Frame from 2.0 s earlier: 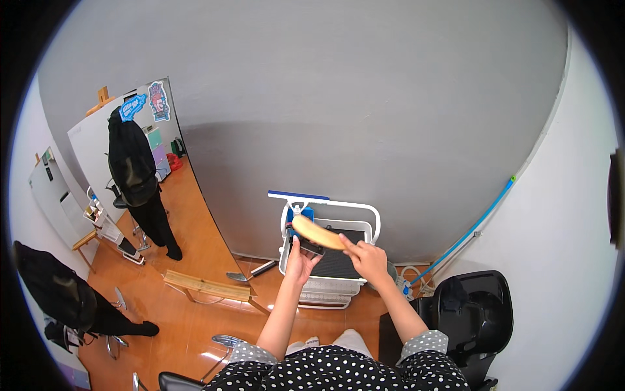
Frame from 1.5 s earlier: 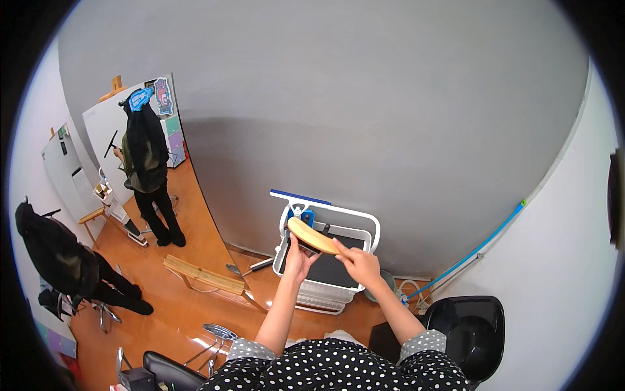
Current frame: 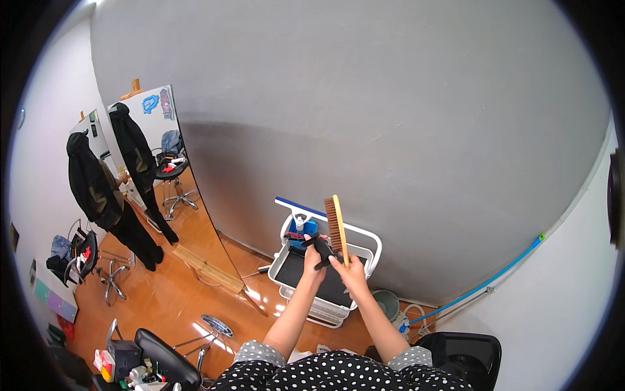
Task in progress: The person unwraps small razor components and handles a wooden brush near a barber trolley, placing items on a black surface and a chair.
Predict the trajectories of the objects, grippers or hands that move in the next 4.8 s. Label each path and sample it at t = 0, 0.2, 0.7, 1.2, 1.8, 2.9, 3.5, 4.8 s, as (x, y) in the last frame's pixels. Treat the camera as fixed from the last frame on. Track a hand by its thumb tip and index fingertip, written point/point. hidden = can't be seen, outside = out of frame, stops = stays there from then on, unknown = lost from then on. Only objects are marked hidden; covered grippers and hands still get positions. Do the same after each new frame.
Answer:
wooden brush: (339, 233) (337, 232) (328, 254) (336, 242) (342, 236) (328, 245) (321, 262) (337, 269)
flat black plastic barber tool: (321, 251) (323, 257) (317, 263) (320, 247) (329, 247) (316, 257) hidden (310, 291)
left hand: (306, 237)/(324, 237) (316, 239)/(330, 239) (320, 247)/(326, 247) (318, 246)/(321, 244) (323, 253)/(327, 250) (291, 243)/(316, 237) (287, 247)/(313, 244) (297, 281)/(307, 275)
right hand: (333, 257)/(336, 254) (332, 264)/(336, 267) (347, 260)/(355, 253) (349, 257)/(356, 250) (355, 254)/(359, 253) (345, 265)/(346, 251) (340, 276)/(338, 262) (348, 281)/(350, 275)

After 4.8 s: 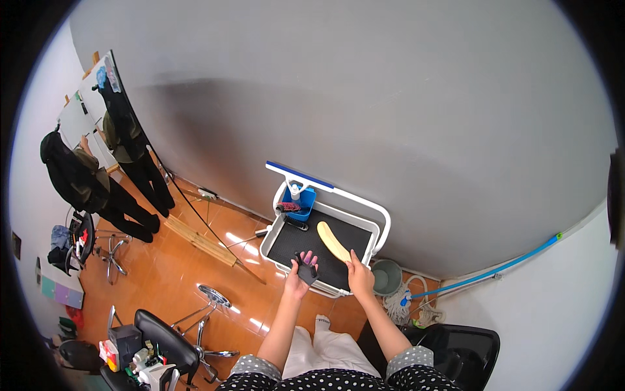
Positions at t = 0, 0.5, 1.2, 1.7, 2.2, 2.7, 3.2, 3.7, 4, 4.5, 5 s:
wooden brush: (337, 247) (340, 260) stops
flat black plastic barber tool: (307, 272) (310, 272) (302, 257) (293, 238) (290, 236) stops
left hand: (291, 259)/(304, 252) (300, 261)/(308, 254) (296, 248)/(308, 253) (276, 236)/(287, 243) (276, 237)/(284, 240) (279, 239)/(285, 239) (239, 270)/(246, 265) (162, 352)/(163, 344) (154, 386)/(154, 380) (152, 384)/(151, 379) (157, 352)/(156, 349)
right hand: (349, 262)/(352, 254) (349, 270)/(352, 267) (315, 253)/(315, 247) (305, 245)/(306, 245) (301, 245)/(303, 244) (302, 249)/(306, 241) (263, 262)/(264, 259) (172, 325)/(173, 325) (153, 358)/(154, 359) (139, 355)/(141, 356) (152, 341)/(153, 342)

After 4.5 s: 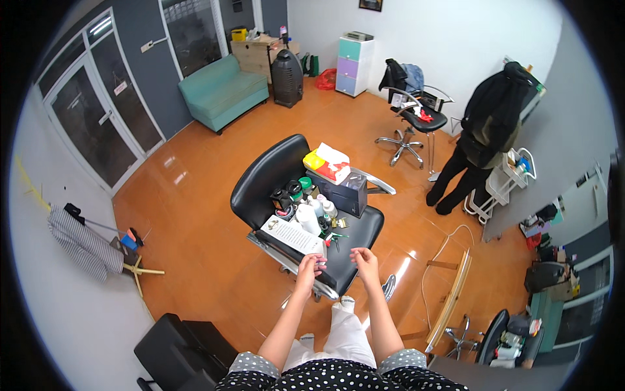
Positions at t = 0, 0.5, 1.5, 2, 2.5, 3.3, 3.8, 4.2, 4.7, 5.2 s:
red hair clip: (330, 238) (330, 238) (322, 239) (348, 232) (408, 296) outside outside outside outside outside
left hand: (314, 257)/(321, 255) (341, 242)/(344, 242) (325, 248)/(330, 247) (348, 245)/(346, 245) (396, 289)/(396, 290) outside outside outside outside outside
right hand: (356, 250)/(353, 249) (353, 236)/(351, 236) (328, 246)/(329, 246) (349, 245)/(349, 240) (415, 292)/(411, 295) outside outside outside outside outside

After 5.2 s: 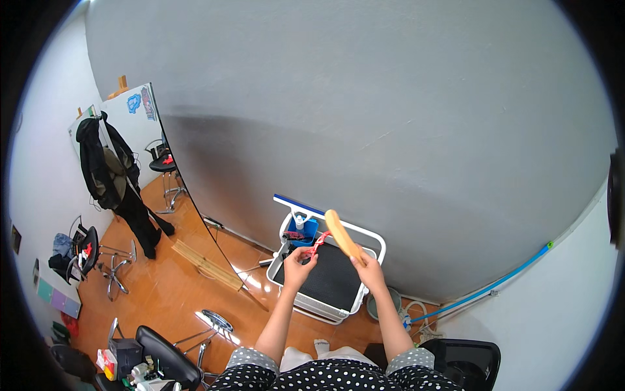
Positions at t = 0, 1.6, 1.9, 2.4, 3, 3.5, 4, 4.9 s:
wooden brush: (346, 241) (338, 245) (342, 241) (344, 238) (354, 233) (316, 267) (337, 249) (355, 236)
red hair clip: (316, 244) (313, 248) (318, 250) (324, 255) (329, 257) (318, 242) (315, 253) (326, 259)
left hand: (316, 257)/(312, 249) (305, 250)/(312, 258) (306, 254)/(314, 262) (313, 261)/(320, 268) (312, 258)/(327, 269) (300, 255)/(308, 257) (307, 259)/(315, 262) (309, 261)/(312, 269)
right hand: (351, 259)/(357, 248) (343, 261)/(347, 250) (345, 261)/(348, 252) (341, 252)/(341, 248) (343, 241)/(344, 245) (329, 278)/(334, 263) (345, 262)/(348, 256) (350, 253)/(354, 249)

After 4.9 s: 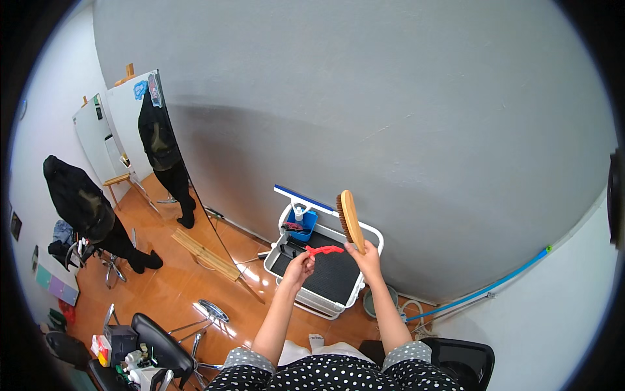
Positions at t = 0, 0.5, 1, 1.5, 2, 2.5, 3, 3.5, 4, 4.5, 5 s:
wooden brush: (353, 228) (316, 249) (342, 232) (315, 254) (320, 275) (343, 280) (343, 278) (347, 283) stops
red hair clip: (324, 250) (307, 256) (314, 244) (312, 266) (305, 278) (316, 287) (323, 287) (306, 270) (306, 251) (297, 250) (295, 247)
left hand: (307, 251)/(309, 259) (285, 238)/(306, 238) (318, 242)/(314, 244) (302, 242)/(313, 234) (294, 264)/(303, 256) (309, 278)/(318, 274) (322, 280)/(328, 284) (299, 260)/(307, 267) (286, 252)/(291, 254) (288, 254)/(292, 255) (279, 265)/(282, 266)
right hand: (348, 245)/(352, 242) (330, 260)/(333, 247) (344, 245)/(349, 240) (326, 264)/(331, 253) (329, 286)/(333, 276) (351, 290)/(344, 278) (338, 280)/(335, 272) (319, 266)/(317, 263) (316, 253)/(315, 252) (310, 254)/(309, 248) (295, 263)/(297, 261)

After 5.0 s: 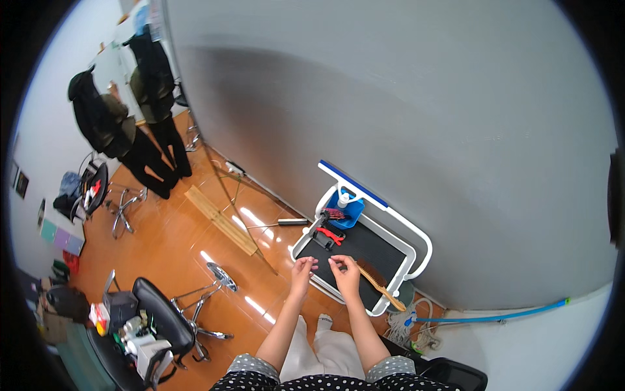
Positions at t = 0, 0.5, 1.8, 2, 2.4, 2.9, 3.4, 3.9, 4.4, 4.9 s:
small green razor piece: hidden hidden (153, 322) (153, 322) (153, 322) (153, 322) (152, 320) (136, 318) (135, 328) (177, 297)
left hand: (310, 258)/(313, 259) (236, 297)/(237, 296) (139, 352)/(140, 352) (138, 336)/(139, 336) (159, 323)/(156, 327) (178, 327)/(166, 325) (164, 323)/(161, 327) (140, 322)/(143, 321) (140, 329)/(144, 327) (176, 298)/(184, 291)
right hand: (331, 261)/(333, 259) (254, 293)/(256, 291) (132, 320)/(132, 318) (131, 313)/(132, 310) (150, 316)/(148, 314) (165, 316)/(163, 315) (163, 316)/(161, 314) (145, 311)/(146, 311) (144, 318)/(147, 320) (197, 282)/(194, 284)

